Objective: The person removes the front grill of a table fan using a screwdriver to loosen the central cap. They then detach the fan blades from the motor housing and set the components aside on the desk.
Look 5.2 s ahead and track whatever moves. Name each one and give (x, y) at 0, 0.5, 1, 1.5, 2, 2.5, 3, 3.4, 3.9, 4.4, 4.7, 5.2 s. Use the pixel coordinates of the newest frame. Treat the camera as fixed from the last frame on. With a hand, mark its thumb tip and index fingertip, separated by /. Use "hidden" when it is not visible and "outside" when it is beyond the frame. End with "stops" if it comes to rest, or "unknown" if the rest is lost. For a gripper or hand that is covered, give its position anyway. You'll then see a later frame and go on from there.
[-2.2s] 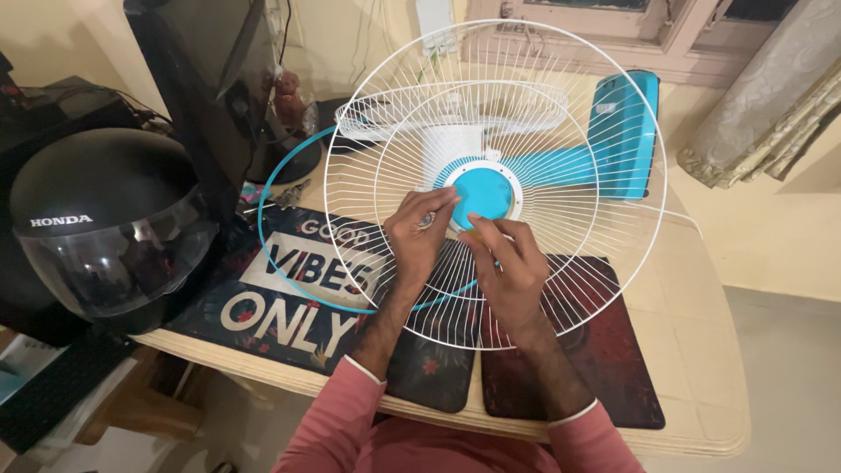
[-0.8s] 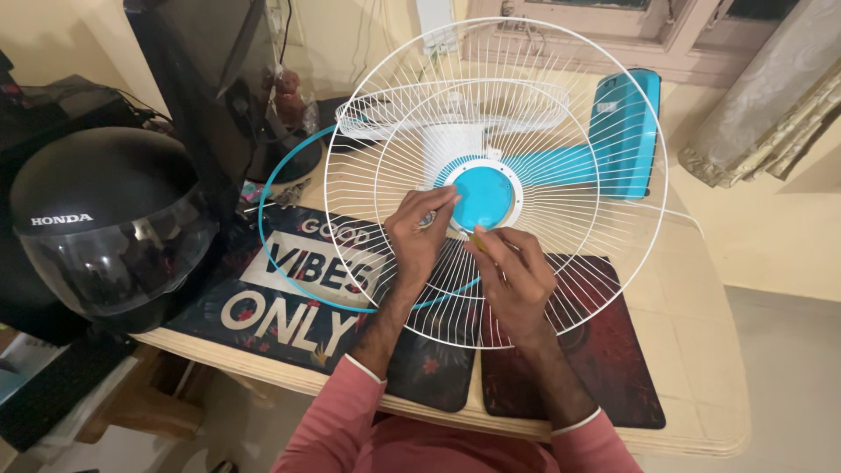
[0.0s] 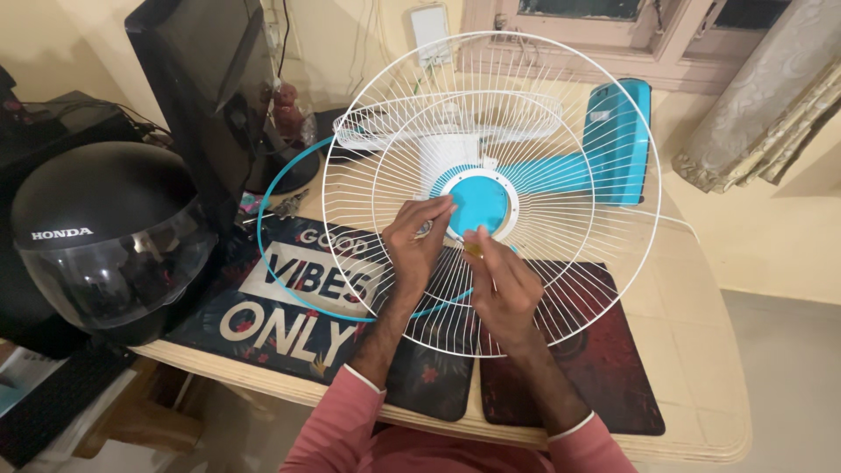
white wire front fan grill: (478, 204) (480, 205) (479, 204) (479, 205) (480, 205) (479, 205) (479, 204) (478, 204) (479, 204) (480, 204) (480, 205) (498, 192)
round blue center cap: (478, 206) (452, 251) stops
yellow-handled screwdriver: (472, 247) (465, 261) (490, 244) (477, 240) (463, 261) (479, 244) (511, 226) (506, 227) (492, 239) (507, 232) (482, 240) (491, 231)
left hand: (451, 210)/(449, 197) (450, 211)/(448, 198) (451, 209)/(449, 197) (450, 209)/(448, 197) (450, 210)/(448, 198) (453, 211)/(451, 199) (457, 217)/(453, 199) (462, 223)/(461, 204) (463, 220)/(466, 204) (463, 217)/(458, 200) (455, 218)/(453, 200) (301, 192)/(300, 182)
right hand: (467, 253)/(478, 228) (453, 259)/(459, 242) (473, 241)/(480, 230) (469, 241)/(478, 229) (455, 242)/(458, 236) (467, 230)/(470, 216) (471, 220)/(481, 195) (475, 219)/(481, 191) (490, 240)/(485, 174) (485, 225)/(490, 201) (460, 254)/(478, 222) (471, 243)/(485, 226)

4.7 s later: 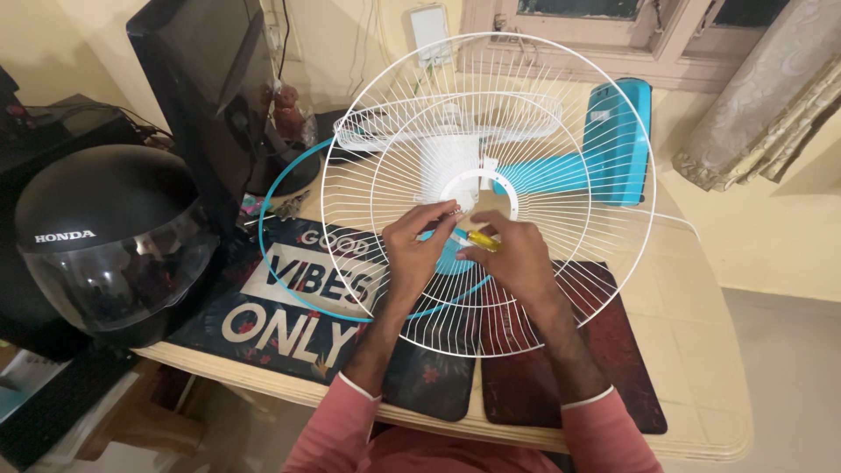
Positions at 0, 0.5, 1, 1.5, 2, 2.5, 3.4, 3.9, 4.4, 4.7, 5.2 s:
white wire front fan grill: (478, 205) (496, 191) (508, 193) (518, 196) (520, 201) (538, 193) (552, 194) (555, 196) (555, 194) (560, 194) (551, 194)
yellow-handled screwdriver: (481, 239) (490, 230) (502, 237) (514, 240) (519, 245) (535, 235) (551, 238) (555, 241) (553, 239) (556, 239) (547, 240)
left hand: (454, 218)/(452, 200) (301, 194)/(299, 183) (448, 225)/(454, 219) (463, 243)/(466, 236) (465, 246)/(466, 239) (464, 243)/(464, 235) (483, 247)/(481, 239) (484, 250)/(480, 241) (492, 245)/(487, 237) (482, 242)/(477, 233) (461, 241)/(456, 230)
right hand: (459, 253)/(476, 221) (470, 243)/(484, 225) (477, 243)/(489, 223) (486, 247)/(499, 228) (493, 250)/(503, 232) (513, 241)/(517, 222) (522, 241)/(528, 222) (524, 244)/(532, 226) (524, 242)/(530, 224) (527, 240)/(535, 222) (521, 241)/(527, 224)

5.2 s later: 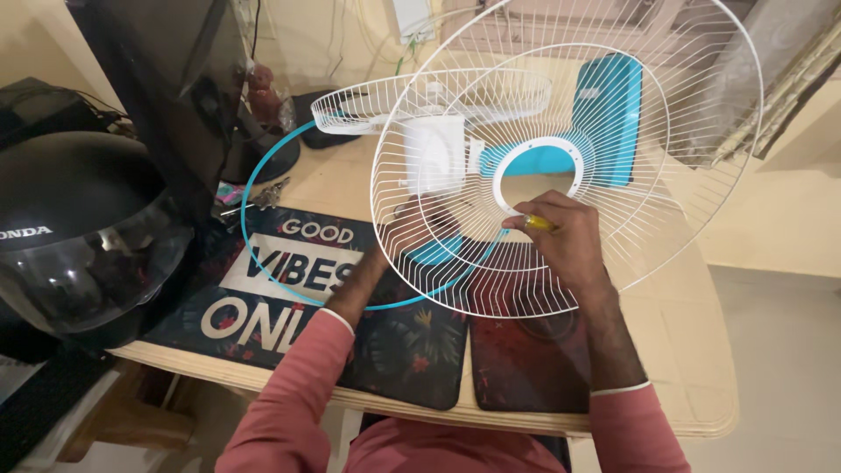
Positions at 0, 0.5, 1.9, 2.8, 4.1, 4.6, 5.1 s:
white wire front fan grill: (540, 173) (544, 172) (533, 153) (511, 155) (512, 158) (515, 157) (522, 165)
round blue center cap: (435, 247) (435, 247) (435, 247) (435, 247) (394, 242) (396, 258) (428, 240)
yellow-handled screwdriver: (536, 222) (541, 221) (519, 203) (490, 215) (488, 213) (491, 211) (504, 219)
left hand: (447, 223)/(442, 212) (451, 224)/(446, 214) (462, 198)/(468, 178) (443, 197)/(450, 173) (371, 216)/(365, 216) (379, 238)/(378, 236) (403, 223)/(407, 217)
right hand: (509, 224)/(516, 206) (510, 223)/(520, 205) (506, 202)/(502, 192) (493, 209)/(480, 190) (493, 206)/(484, 190) (497, 207)/(485, 187) (511, 216)/(495, 200)

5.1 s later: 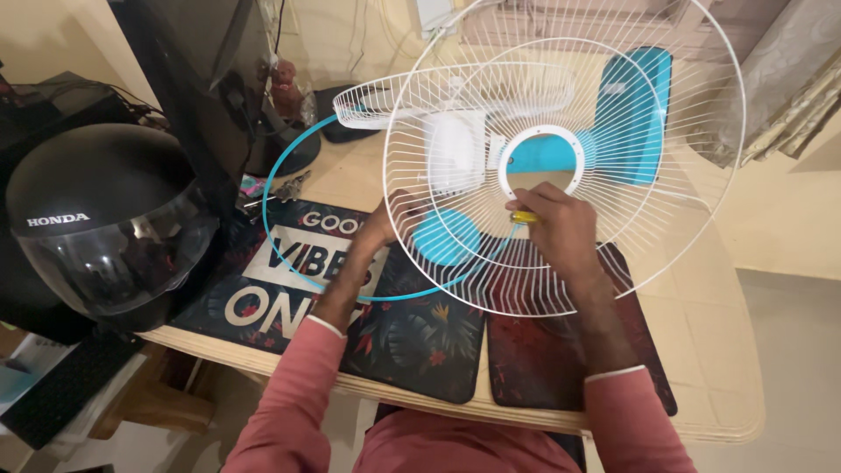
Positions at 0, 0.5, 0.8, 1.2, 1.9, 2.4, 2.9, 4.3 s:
white wire front fan grill: (543, 162) (657, 101) (631, 78) (593, 44) (597, 119) (574, 112) (517, 88) (494, 83)
round blue center cap: (445, 236) (460, 246) (464, 248) (467, 241) stops
yellow-handled screwdriver: (523, 215) (624, 144) (620, 102) (581, 78) (574, 153) (573, 159) (639, 126) (492, 203)
left hand: (421, 220)/(425, 214) (438, 225)/(438, 226) (439, 221)/(437, 224) (442, 221)/(443, 218) (489, 179)/(495, 164) (424, 166)/(442, 161) (378, 163)/(395, 158) (361, 167)/(374, 157)
right hand: (530, 213)/(514, 196) (609, 140)/(609, 131) (600, 103)/(606, 95) (560, 78)/(568, 72) (566, 145)/(563, 128) (555, 149)/(562, 130) (630, 140)/(619, 128) (496, 210)/(501, 198)

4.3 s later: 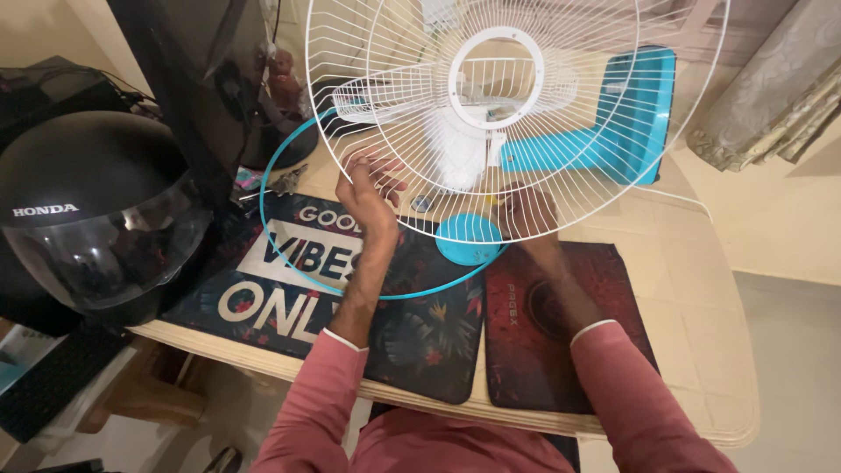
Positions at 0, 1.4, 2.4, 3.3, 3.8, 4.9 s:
white wire front fan grill: (498, 78) (491, 80) (490, 83) (485, 79) (479, 76) (466, 87)
round blue center cap: (469, 239) (489, 221) (588, 214) (597, 213) stops
left hand: (361, 160)/(374, 150) (358, 163)/(372, 151) (358, 165)/(371, 153) (354, 163)/(369, 150) (351, 163)/(362, 149) (355, 155)/(352, 155)
right hand: (496, 206)/(502, 194) (520, 211)/(519, 208) (622, 214)/(631, 214) (525, 202)/(522, 189) (549, 218)/(520, 182) (517, 224)/(507, 191)

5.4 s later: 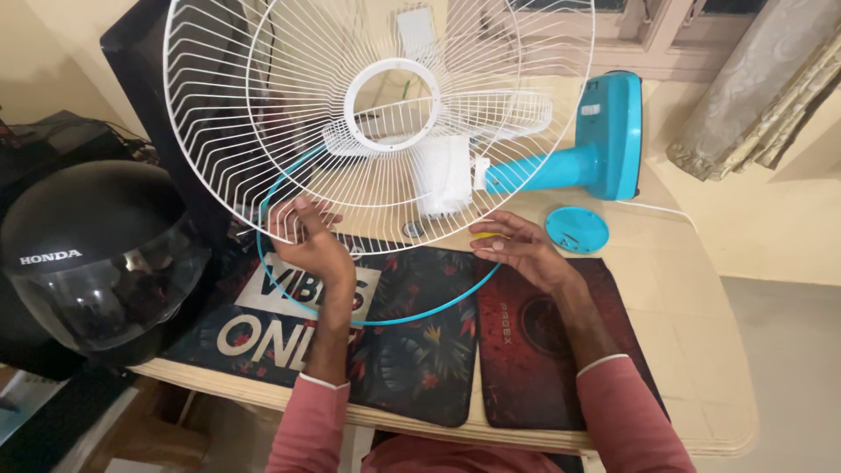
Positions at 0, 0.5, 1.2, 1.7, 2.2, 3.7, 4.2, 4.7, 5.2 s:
white wire front fan grill: (392, 105) (399, 120) (334, 124) (291, 119) (256, 128) (264, 111) (259, 117) (258, 113) (255, 119)
left hand: (301, 198)/(299, 197) (339, 195)/(302, 196) (325, 212)/(285, 206) (311, 228)/(319, 235) (317, 222)/(320, 234) (322, 233)/(321, 229) (341, 219)/(320, 219) (326, 216)/(309, 196) (328, 220)/(298, 211)
right hand: (497, 244)/(486, 220) (491, 254)/(485, 218) (436, 265)/(425, 204) (457, 256)/(448, 216) (460, 261)/(449, 230) (487, 235)/(480, 225) (482, 239)/(476, 229) (483, 239)/(477, 231) (493, 231)/(488, 221)

